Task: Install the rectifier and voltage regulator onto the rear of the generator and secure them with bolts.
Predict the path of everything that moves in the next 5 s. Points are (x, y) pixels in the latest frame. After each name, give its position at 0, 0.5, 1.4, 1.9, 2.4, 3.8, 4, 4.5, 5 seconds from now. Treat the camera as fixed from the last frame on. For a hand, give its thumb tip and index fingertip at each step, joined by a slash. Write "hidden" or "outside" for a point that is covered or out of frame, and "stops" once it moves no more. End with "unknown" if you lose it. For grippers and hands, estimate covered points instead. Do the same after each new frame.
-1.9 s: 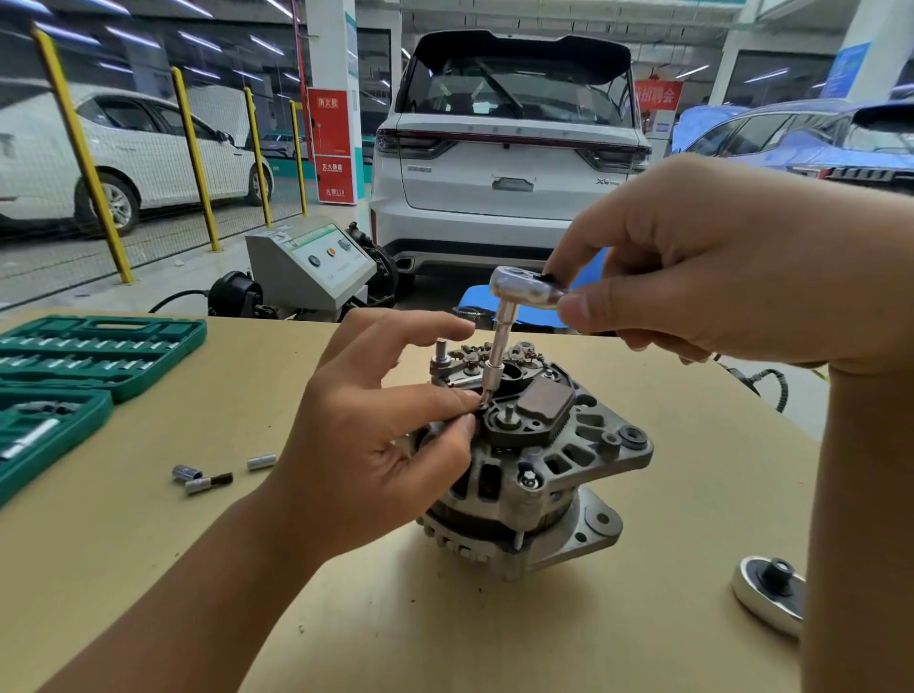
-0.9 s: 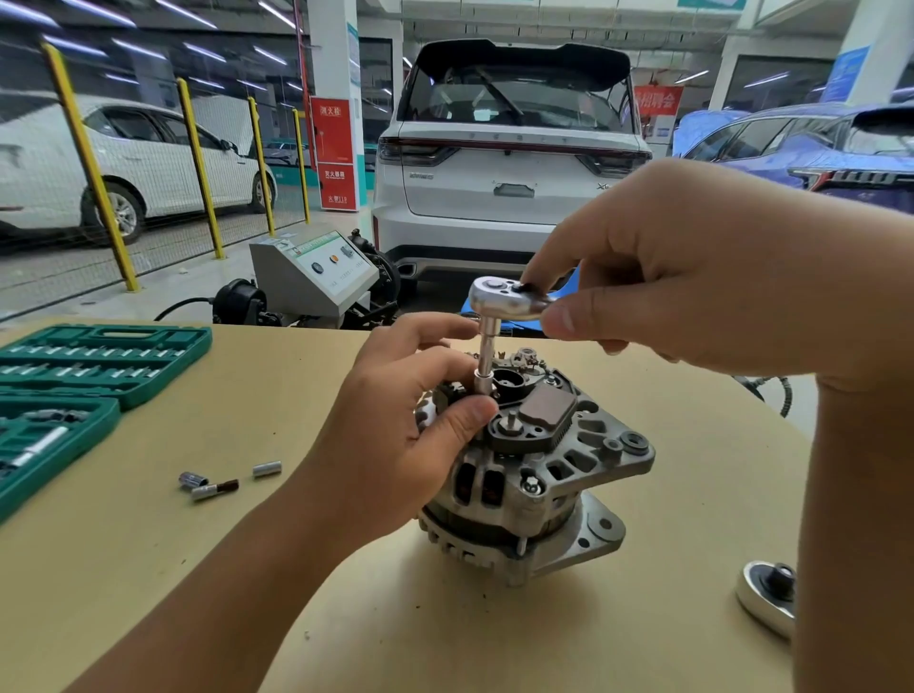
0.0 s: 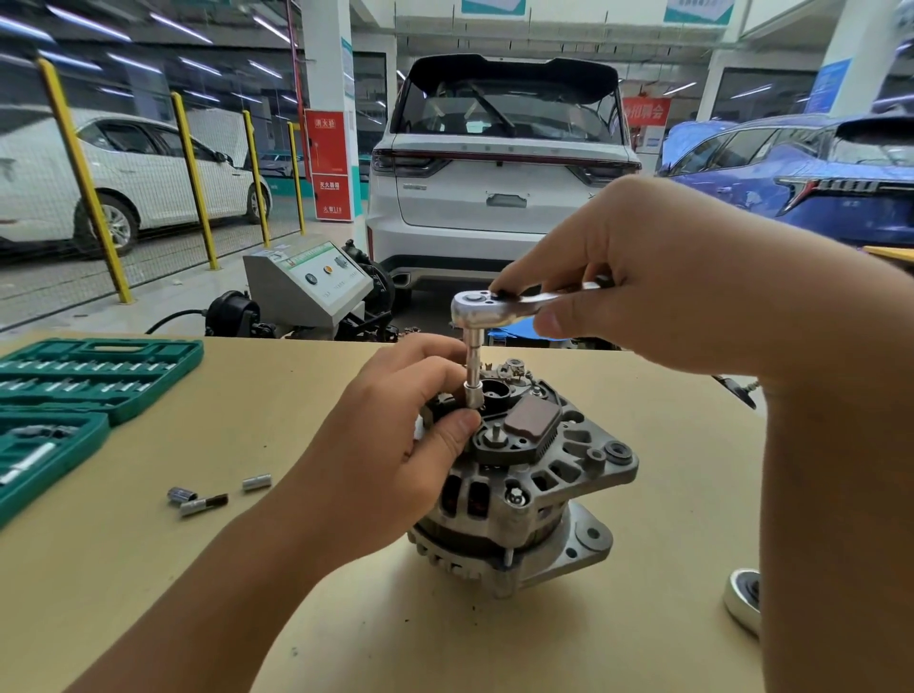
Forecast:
small chrome ratchet wrench with extension and socket: (490, 313) (483, 320) (488, 314) (484, 313) (466, 312) (479, 311) stops
left hand: (475, 412)/(480, 406) (463, 419)/(468, 414) (510, 359)/(492, 355) (491, 365)/(500, 351) (476, 360)/(491, 350) (489, 352)/(491, 344) (491, 356)/(495, 342) (497, 355)/(499, 343) (489, 361)/(495, 352)
right hand: (523, 319)/(472, 282) (516, 325)/(462, 285) (518, 334)/(483, 311) (519, 324)/(471, 307) (487, 322)/(456, 323) (516, 314)/(507, 310) (535, 309)/(497, 306) (513, 325)/(491, 315) (520, 313)/(491, 310)

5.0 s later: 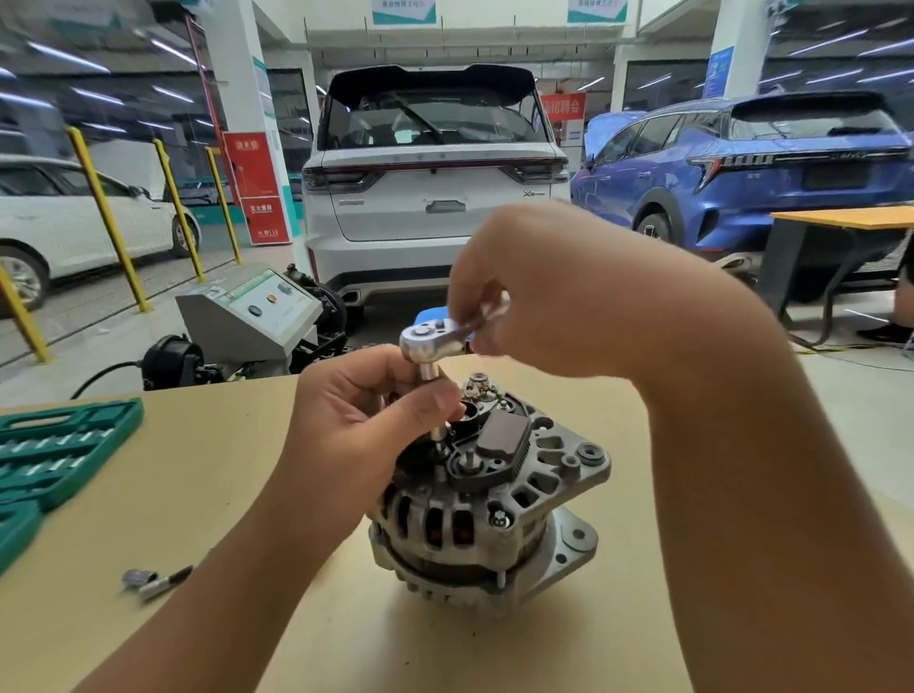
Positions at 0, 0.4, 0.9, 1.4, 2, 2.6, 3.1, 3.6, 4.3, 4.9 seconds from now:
right hand: (477, 334)/(448, 336) (459, 340)/(455, 339) (478, 349)/(455, 341) (459, 363)/(461, 350) (470, 338)/(439, 338) (461, 342)/(442, 339) (469, 360)/(460, 347) (464, 346)/(442, 336) (472, 360)/(469, 349) (461, 359)/(453, 343)

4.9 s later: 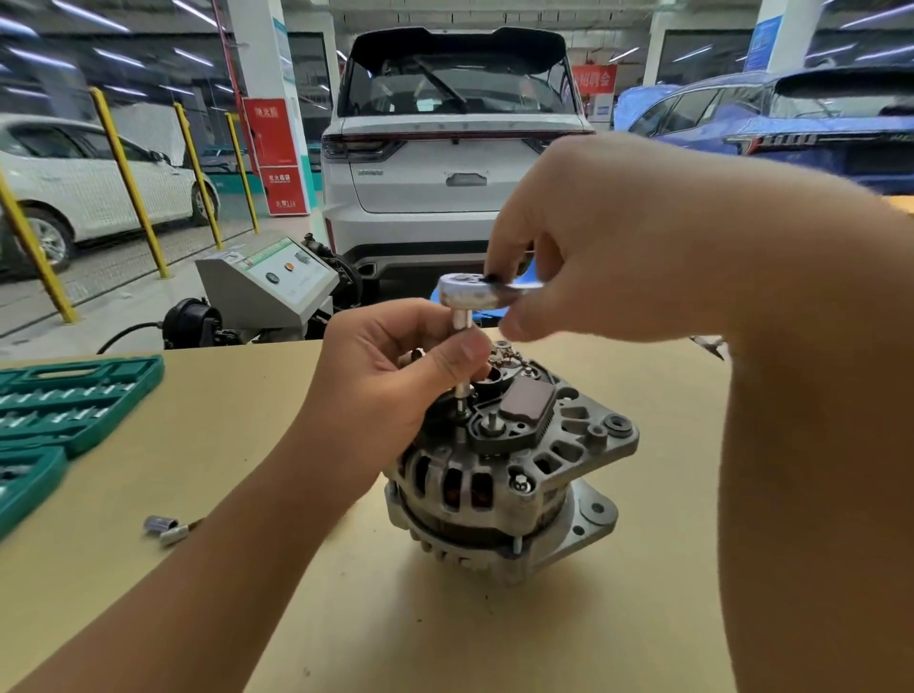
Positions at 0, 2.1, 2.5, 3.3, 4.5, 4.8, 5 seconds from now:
small chrome ratchet wrench with extension and socket: (477, 294) (495, 258) (473, 291) (469, 294) stops
left hand: (485, 341)/(489, 338) (453, 382)/(470, 381) (470, 375)/(469, 359) (484, 349)/(475, 324) (489, 340)/(488, 321) (483, 338)/(482, 328) (484, 347)/(486, 332)
right hand: (490, 315)/(483, 296) (502, 309)/(485, 287) (483, 314)/(481, 299) (477, 317)/(456, 315) (489, 298)/(481, 296) (509, 293)/(493, 296) (521, 284)/(488, 286)

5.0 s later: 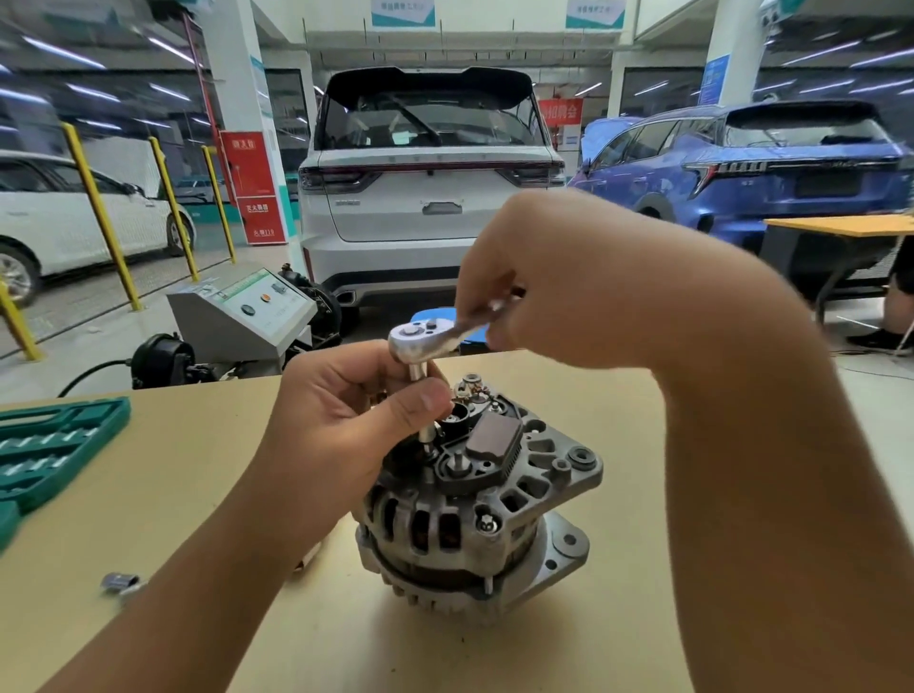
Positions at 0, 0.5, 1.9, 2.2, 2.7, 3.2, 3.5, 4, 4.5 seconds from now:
small chrome ratchet wrench with extension and socket: (428, 342) (432, 341) (430, 339) (436, 340) (432, 338) (438, 344) (437, 343) (427, 336) (481, 267)
left hand: (446, 390)/(448, 374) (446, 380)/(451, 363) (445, 382)/(446, 374) (445, 385)/(444, 371) (443, 392)/(448, 376) (451, 387)/(455, 382) (446, 386)/(449, 374) (439, 395)/(443, 378) (534, 491)/(441, 339)
right hand: (481, 326)/(448, 330) (460, 372)/(457, 343) (483, 344)/(455, 329) (473, 363)/(457, 341) (460, 351)/(441, 340) (448, 375)/(430, 343) (462, 370)/(455, 352) (467, 335)/(425, 340) (510, 281)/(496, 264)

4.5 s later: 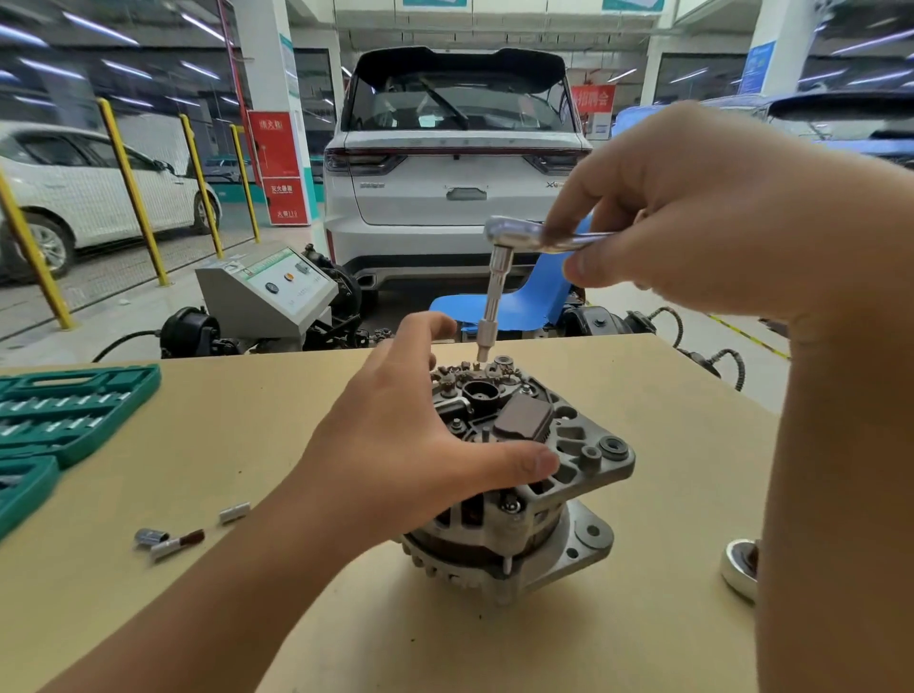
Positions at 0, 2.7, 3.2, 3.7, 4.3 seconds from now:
small chrome ratchet wrench with extension and socket: (523, 242) (545, 295) (513, 306) (522, 317) (533, 318)
silver car generator (alternator): (498, 481) (483, 503) stops
left hand: (570, 471)/(475, 316) (523, 471)/(521, 428) (509, 422)/(518, 396) (527, 434)/(522, 416) (526, 432)/(530, 388)
right hand: (552, 258)/(539, 238) (555, 358)/(527, 314) (548, 328)/(509, 274) (583, 375)/(535, 315) (561, 363)/(557, 323)

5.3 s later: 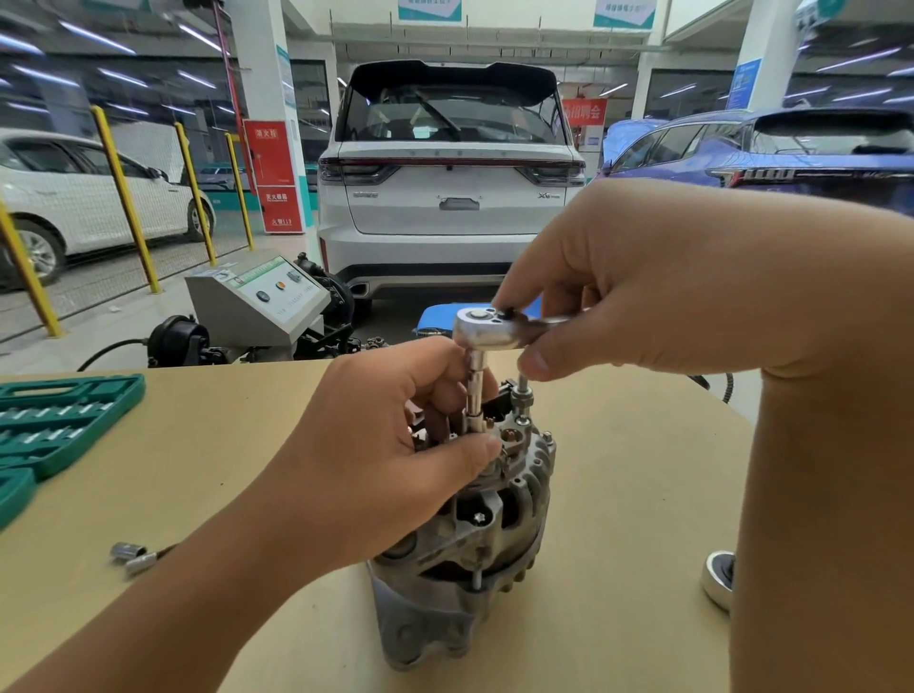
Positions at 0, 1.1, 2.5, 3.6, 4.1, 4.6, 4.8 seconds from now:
small chrome ratchet wrench with extension and socket: (493, 332) (513, 324) (509, 330) (510, 333) (496, 337) (486, 333) (509, 343)
left hand: (499, 443)/(495, 412) (473, 486)/(498, 438) (513, 445)/(489, 451) (531, 430)/(494, 437) (516, 398)/(506, 393) (496, 397)/(495, 400) (513, 390)/(518, 392)
right hand: (502, 367)/(482, 336) (499, 363)/(464, 302) (507, 374)/(495, 349) (495, 375)/(450, 321) (501, 379)/(446, 334) (500, 349)/(456, 319) (518, 394)/(502, 353)

